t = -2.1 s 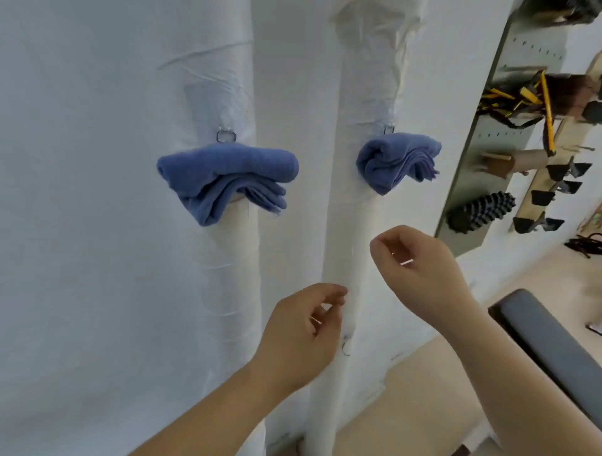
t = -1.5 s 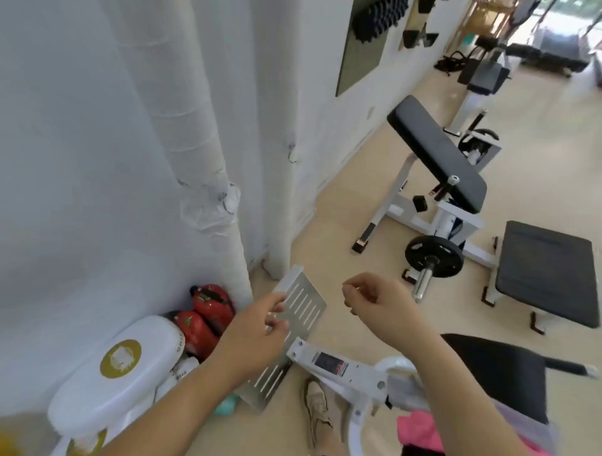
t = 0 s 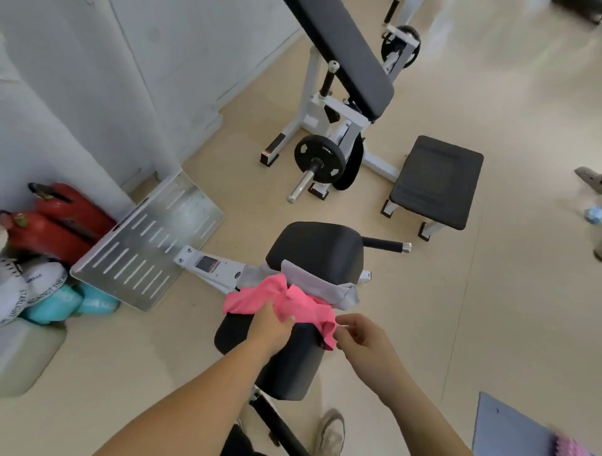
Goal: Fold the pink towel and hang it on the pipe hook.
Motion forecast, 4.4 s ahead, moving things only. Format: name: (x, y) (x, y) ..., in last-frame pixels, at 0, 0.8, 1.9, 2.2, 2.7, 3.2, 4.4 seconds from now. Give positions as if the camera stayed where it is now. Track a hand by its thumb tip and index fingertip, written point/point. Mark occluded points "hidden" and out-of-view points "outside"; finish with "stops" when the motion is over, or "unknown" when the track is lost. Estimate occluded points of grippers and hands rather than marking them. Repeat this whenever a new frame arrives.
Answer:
pink towel: (285, 303) (365, 380) hidden outside outside (529, 444) (377, 367)
left hand: (288, 317)/(286, 312) (371, 387)/(379, 398) outside unknown
right hand: (340, 333)/(332, 329) (360, 391)/(355, 384) outside outside (552, 278)/(571, 325) (458, 286)/(471, 300) (359, 279)/(361, 290)

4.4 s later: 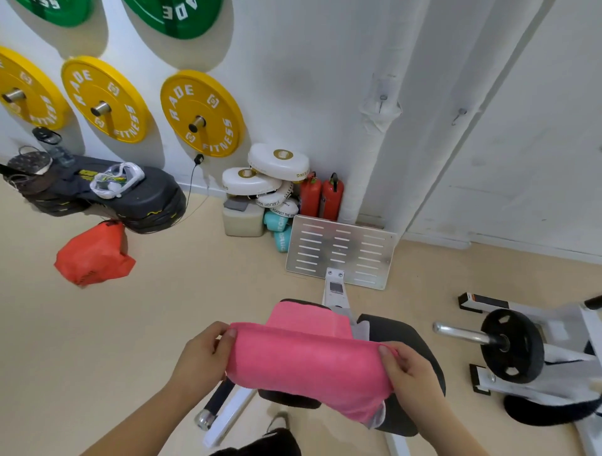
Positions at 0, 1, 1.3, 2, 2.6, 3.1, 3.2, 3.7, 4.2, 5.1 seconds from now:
pink towel: (310, 359) (301, 332) (299, 331) (309, 315) (419, 319) (473, 334) (482, 333) (444, 324) (397, 279) (340, 359)
left hand: (230, 331)/(237, 341) (269, 304)/(275, 294) (274, 302)/(281, 298) (268, 287)/(262, 297) (350, 236)/(344, 250) (428, 251)/(412, 262) (432, 249)/(420, 261) (401, 256)/(394, 270) (334, 237)/(337, 235) (281, 391)/(268, 398)
right hand: (381, 351)/(371, 354) (338, 307)/(331, 302) (330, 311)/(329, 307) (351, 300)/(359, 306) (497, 317)/(529, 324) (554, 354)/(547, 336) (559, 360)/(560, 351) (546, 335)/(548, 337) (476, 264)/(457, 260) (415, 404)/(411, 405)

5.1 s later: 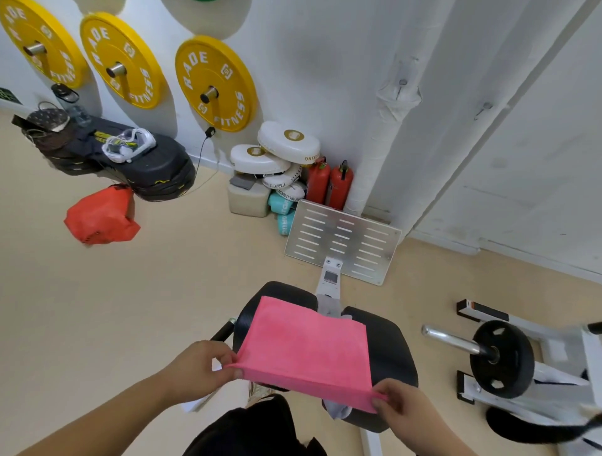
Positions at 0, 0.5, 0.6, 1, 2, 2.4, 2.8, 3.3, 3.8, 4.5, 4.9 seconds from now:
pink towel: (307, 350) (309, 325) (308, 326) (308, 331) (262, 316) (260, 312) (267, 318) (284, 309) (290, 322) (190, 298) (36, 220)
left hand: (241, 373)/(226, 377) (263, 292)/(259, 297) (264, 294)/(260, 297) (274, 303)/(267, 300) (245, 290)/(238, 293) (293, 318)/(291, 319) (257, 314)/(246, 310) (284, 315)/(285, 299) (293, 330)/(282, 317) (180, 313)/(194, 278) outside/(14, 216)
right hand: (377, 405)/(373, 406) (367, 315)/(364, 317) (365, 315)/(363, 318) (353, 322)/(357, 326) (297, 319)/(289, 314) (301, 328)/(295, 312) (266, 333)/(277, 305) (283, 331)/(285, 303) (307, 342)/(298, 313) (192, 314)/(198, 277) (68, 220)/(76, 205)

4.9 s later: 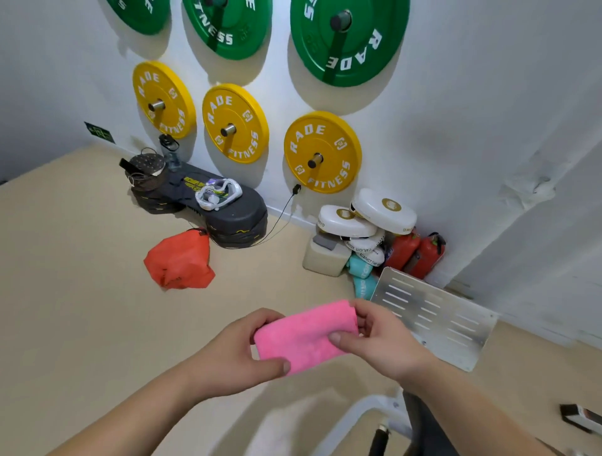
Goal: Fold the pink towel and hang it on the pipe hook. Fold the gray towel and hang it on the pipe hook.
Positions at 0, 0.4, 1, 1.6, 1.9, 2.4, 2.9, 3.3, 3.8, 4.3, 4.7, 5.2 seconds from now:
pink towel: (306, 337) (342, 247) (487, 161) (598, 132) (570, 168) (531, 197) (523, 201) (526, 200) (532, 195) stops
left hand: (282, 366)/(288, 332) (311, 239)/(312, 216) (483, 123)/(473, 127) (578, 104)/(584, 96) (558, 149)/(559, 139) (524, 179)/(530, 173) (532, 184)/(538, 187) (534, 190)/(540, 185) (536, 174)/(541, 172) (515, 183)/(521, 184) (479, 205)/(489, 204) (460, 334)/(476, 345)
right hand: (335, 340)/(333, 319) (362, 242)/(367, 234) (520, 150)/(519, 155) outside outside (549, 187)/(548, 184) (541, 187)/(535, 195) (548, 187)/(541, 182) (558, 182)/(552, 181) (562, 189)/(559, 182) (526, 218)/(522, 214) (501, 387)/(493, 376)

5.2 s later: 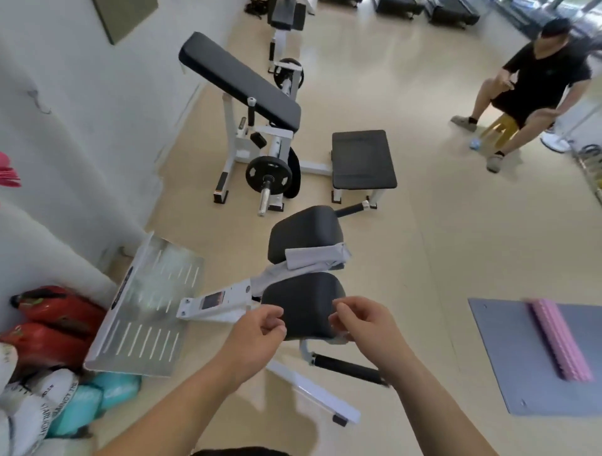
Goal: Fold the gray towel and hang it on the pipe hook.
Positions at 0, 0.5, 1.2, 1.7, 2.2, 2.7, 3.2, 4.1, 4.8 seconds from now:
gray towel: (309, 260) (309, 260) (310, 264) (317, 259) (358, 256) (377, 253) (359, 238) (399, 226) (397, 223)
left hand: (282, 329)/(285, 312) (343, 306)/(334, 289) (348, 258)/(338, 254) (363, 275)/(350, 271) (420, 237)/(401, 235) (402, 251)/(406, 254) (402, 220)/(388, 209) (443, 175)/(447, 168) (453, 166)/(463, 171)
right hand: (341, 308)/(331, 312) (388, 283)/(381, 283) (350, 255)/(342, 248) (352, 241)/(357, 238) (399, 223)/(408, 223) (436, 225)/(440, 227) (404, 204)/(399, 200) (446, 186)/(433, 180) (430, 171)/(425, 162)

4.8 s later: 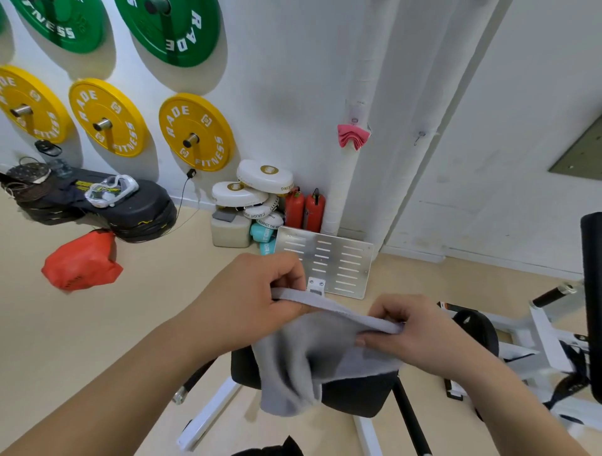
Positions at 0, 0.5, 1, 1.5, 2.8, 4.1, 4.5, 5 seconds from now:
gray towel: (310, 348) (320, 277) (305, 273) (266, 360) (280, 305) (270, 271) (275, 274) (292, 280)
left hand: (318, 303)/(298, 298) (227, 173)/(246, 170) (219, 265)/(239, 261) (179, 353)/(195, 361) (250, 266)/(249, 274) (269, 257)/(272, 249) (277, 258)/(276, 252) (286, 279)/(284, 272)
right hand: (354, 343)/(368, 334) (417, 196)/(413, 192) (378, 296)/(381, 292) (345, 379)/(341, 384) (328, 279)/(330, 280) (274, 250)/(275, 239) (280, 251)/(278, 240) (311, 250)/(305, 245)

